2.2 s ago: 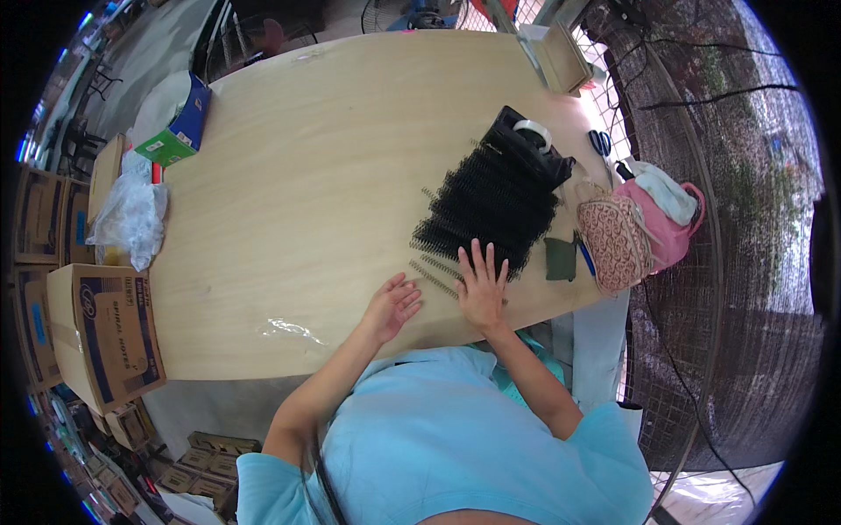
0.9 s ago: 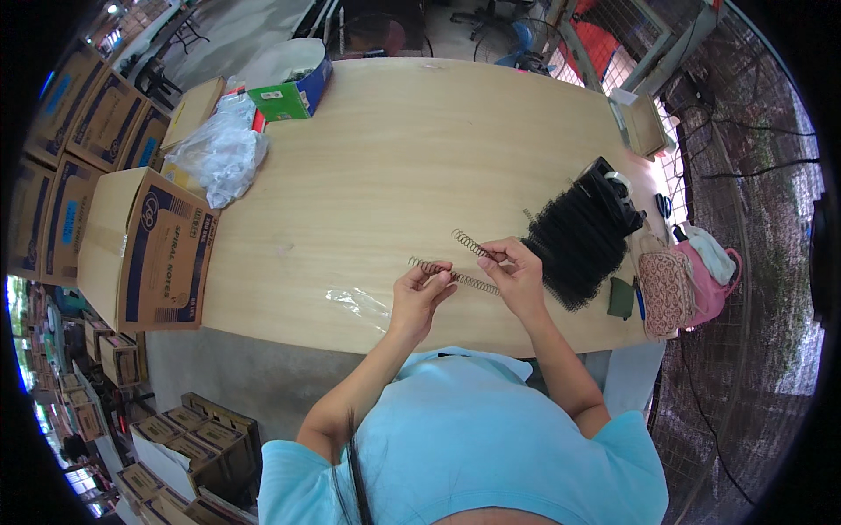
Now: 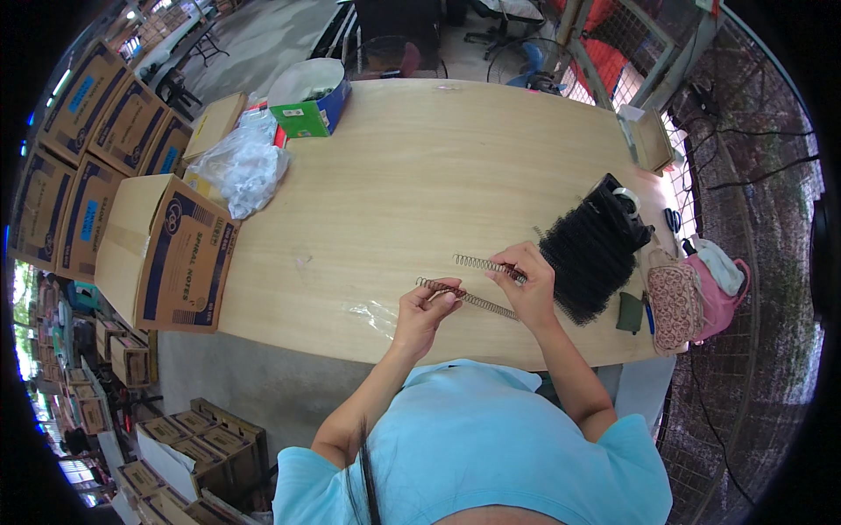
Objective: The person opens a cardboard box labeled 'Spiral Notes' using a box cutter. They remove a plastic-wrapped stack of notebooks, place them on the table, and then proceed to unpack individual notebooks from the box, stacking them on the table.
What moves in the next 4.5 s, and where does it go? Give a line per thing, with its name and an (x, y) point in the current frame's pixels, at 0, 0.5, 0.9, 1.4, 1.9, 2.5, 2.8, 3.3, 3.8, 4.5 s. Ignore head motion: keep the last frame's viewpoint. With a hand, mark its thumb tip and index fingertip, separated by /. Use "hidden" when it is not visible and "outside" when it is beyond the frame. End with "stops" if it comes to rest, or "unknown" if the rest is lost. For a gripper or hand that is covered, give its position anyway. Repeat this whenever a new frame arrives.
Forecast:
black spiral binding coil: (467, 298) (459, 287) (453, 286) (520, 235) (507, 232) (463, 226) (459, 231) (507, 252) hidden hidden
black spiral binding coil: (490, 266) (467, 278) (462, 281) (523, 226) (508, 225) (463, 220) (459, 225) (506, 244) hidden hidden
left hand: (451, 296)/(456, 283) (454, 292)/(460, 273) (453, 294)/(459, 266) (446, 278)/(436, 243) (488, 249)/(484, 224) (432, 224)/(440, 210) (431, 228)/(438, 214) (456, 292)/(453, 265) (530, 322)/(526, 310) (559, 301)/(556, 290)
right hand: (491, 272)/(494, 260) (467, 288)/(472, 276) (465, 291)/(466, 275) (553, 212)/(553, 202) (544, 214)/(543, 202) (507, 231)/(507, 213) (496, 239)/(495, 220) (543, 232)/(536, 221) (592, 258)/(593, 253) (626, 224)/(646, 201)

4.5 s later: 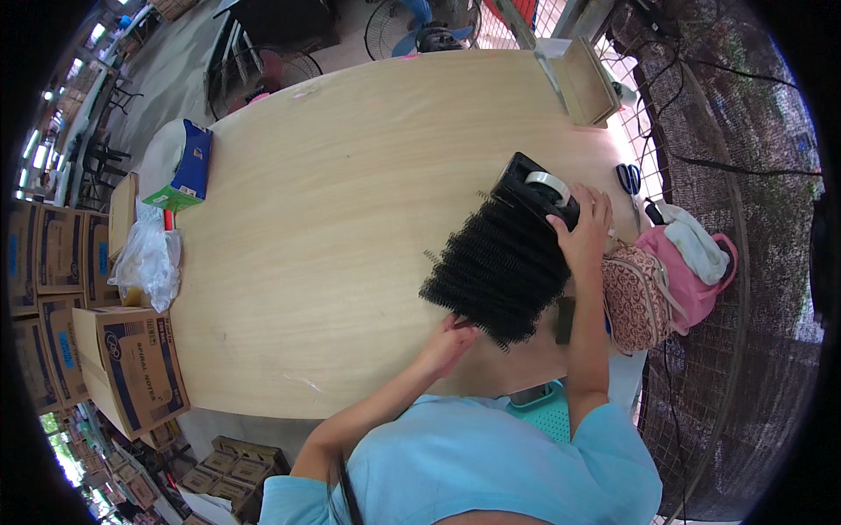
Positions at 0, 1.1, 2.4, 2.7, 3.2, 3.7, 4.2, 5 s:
stack of black spiral coils: (499, 269) (542, 245) (535, 243) stops
black tape dispenser: (541, 192) (564, 167) stops
blue-handled cutters: (600, 319) (600, 319) (596, 310) (586, 325) (597, 337) (131, 407) (122, 398) (113, 392)
Spiral Notes cardboard box with pink label: (129, 367) (129, 367) (129, 367) (129, 367) (129, 367) (118, 369) stops
left hand: (473, 332)/(473, 312) (487, 300)/(486, 298) (212, 395)/(214, 384) (241, 366)/(220, 349) (164, 434)/(150, 434) (119, 394)/(111, 387) (123, 405)/(112, 388) (117, 396)/(115, 394)
right hand: (553, 218)/(578, 183) (583, 272)/(595, 262) (592, 317)/(604, 315) (579, 323)/(599, 319) (606, 340)/(604, 315) (140, 406)/(129, 390) (131, 397)/(123, 382) (122, 388)/(115, 375)

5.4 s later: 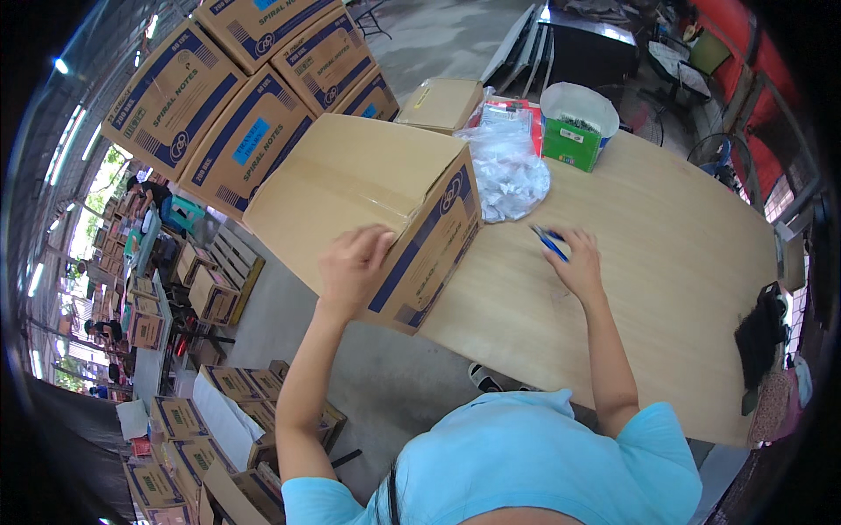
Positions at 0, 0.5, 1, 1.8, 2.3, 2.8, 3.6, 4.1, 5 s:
blue-handled cutters: (549, 241) (634, 320) stops
Spiral Notes cardboard box with pink label: (371, 217) (376, 214) (382, 209) (394, 240) (417, 253) (388, 297) (326, 274) (356, 237) (350, 251)
left hand: (381, 240)/(377, 229) (256, 247)/(267, 242) (287, 207)/(299, 205) (285, 261)/(301, 257) (315, 261)/(334, 261) (283, 294)/(302, 301) (235, 271)/(263, 258) (253, 286)/(275, 262) (234, 342)/(253, 308)
right hand: (550, 252)/(556, 233) (581, 334)/(587, 321) (427, 277)/(456, 256) (465, 306)/(473, 286) (469, 341)/(487, 338) (432, 406)/(459, 393) (418, 272)/(394, 218) (488, 199)/(437, 176) (476, 172)/(442, 157)

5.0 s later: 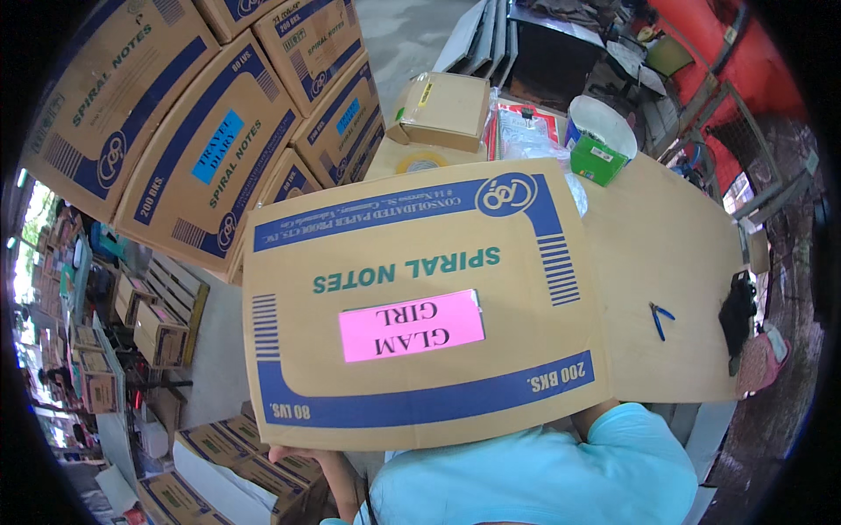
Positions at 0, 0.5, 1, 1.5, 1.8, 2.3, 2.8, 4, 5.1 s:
blue-handled cutters: (660, 318) (660, 318) (660, 318) (660, 318) (660, 318) (660, 318) (660, 318) (660, 318) (615, 279)
Spiral Notes cardboard box with pink label: (423, 308) (406, 336) (414, 326) (372, 325) (376, 290) (402, 306) (401, 295) (405, 226) (491, 255)
left hand: (263, 451)/(270, 398) (251, 338)/(285, 302) (280, 341)/(311, 332) (244, 346)/(278, 353) (219, 331)/(244, 305) (219, 282)/(251, 273) (241, 358)/(254, 315) (260, 274)/(241, 265) (539, 274)/(516, 272)
right hand: (619, 224)/(566, 195) (589, 464)/(583, 393) (573, 500)/(555, 437) (637, 292)/(564, 268) (606, 191)/(577, 193) (614, 283)/(594, 279) (573, 245)/(556, 234) (579, 323)/(585, 313) (580, 283)/(582, 256)

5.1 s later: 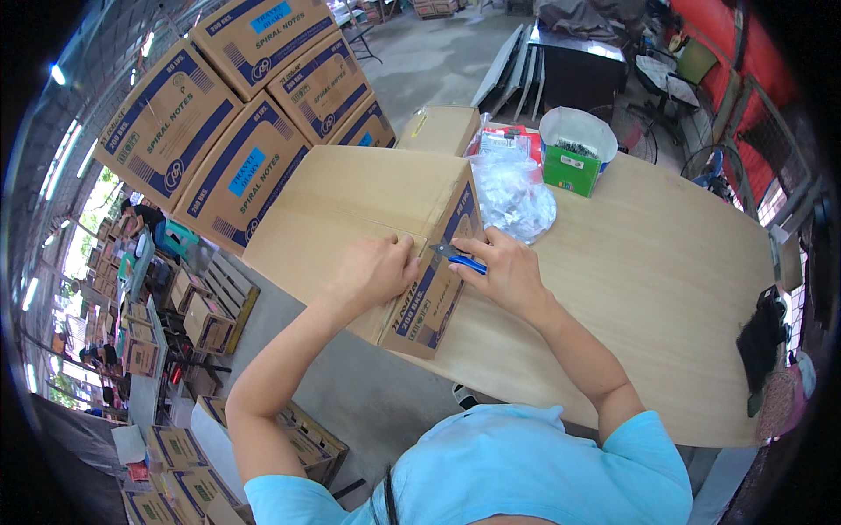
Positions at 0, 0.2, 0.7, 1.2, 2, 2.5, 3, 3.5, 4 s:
blue-handled cutters: (460, 259) (448, 258) (454, 243) (433, 221) (402, 152) (397, 155) (388, 158) hidden hidden
Spiral Notes cardboard box with pink label: (368, 243) (365, 238) (368, 234) (369, 237) (356, 235) (352, 249) (342, 265) (333, 266) (335, 273)
left hand: (415, 260)/(397, 259) (414, 266)/(401, 263) (410, 265)/(397, 261) (407, 263)/(396, 263) (404, 233)/(391, 237) (358, 204)/(352, 221) (293, 359)/(256, 324) (312, 322)/(297, 294) (327, 183)/(327, 185)
right hand: (456, 271)/(461, 247) (446, 269)/(448, 245) (453, 256)/(457, 235) (445, 234)/(438, 215) (399, 163)/(397, 151) (397, 164)/(396, 151) (389, 164)/(384, 151) (281, 184)/(279, 175) (275, 184)/(271, 176)

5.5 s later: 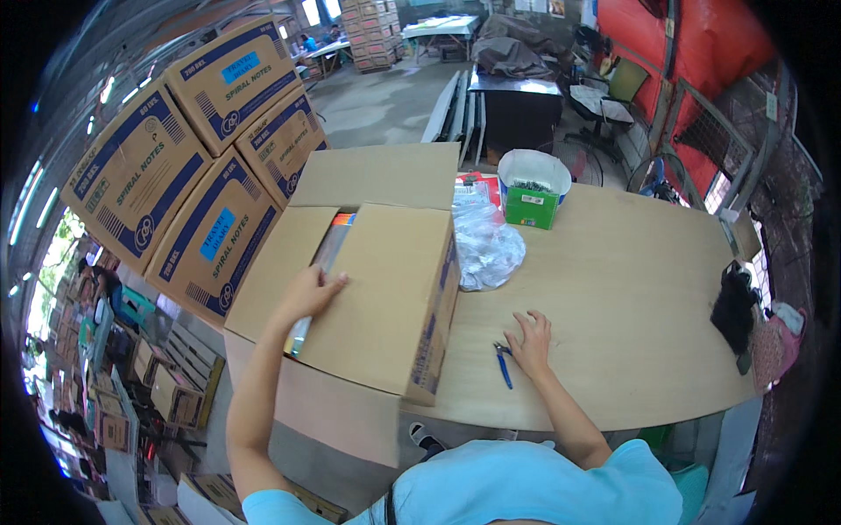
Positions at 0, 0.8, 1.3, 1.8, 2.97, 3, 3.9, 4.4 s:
Spiral Notes cardboard box with pink label: (352, 295) (359, 315) (342, 309) (322, 300) (596, 270) stops
bundle of clear plastic sleeves: (328, 252) (328, 252) (333, 302) (322, 254) (800, 297) (803, 297) (813, 304) hidden
left hand: (344, 282)/(323, 285) (287, 318)/(274, 294) (218, 278)/(207, 257) (205, 271)/(202, 263) (727, 379)/(722, 336) (726, 377)/(720, 333) (712, 356)/(693, 322) (705, 364)/(683, 325)
right hand: (508, 335)/(517, 317) (485, 281)/(476, 266) (361, 253)/(364, 223) (343, 183)/(340, 177) (812, 304)/(811, 299) (813, 299)/(811, 295) unknown

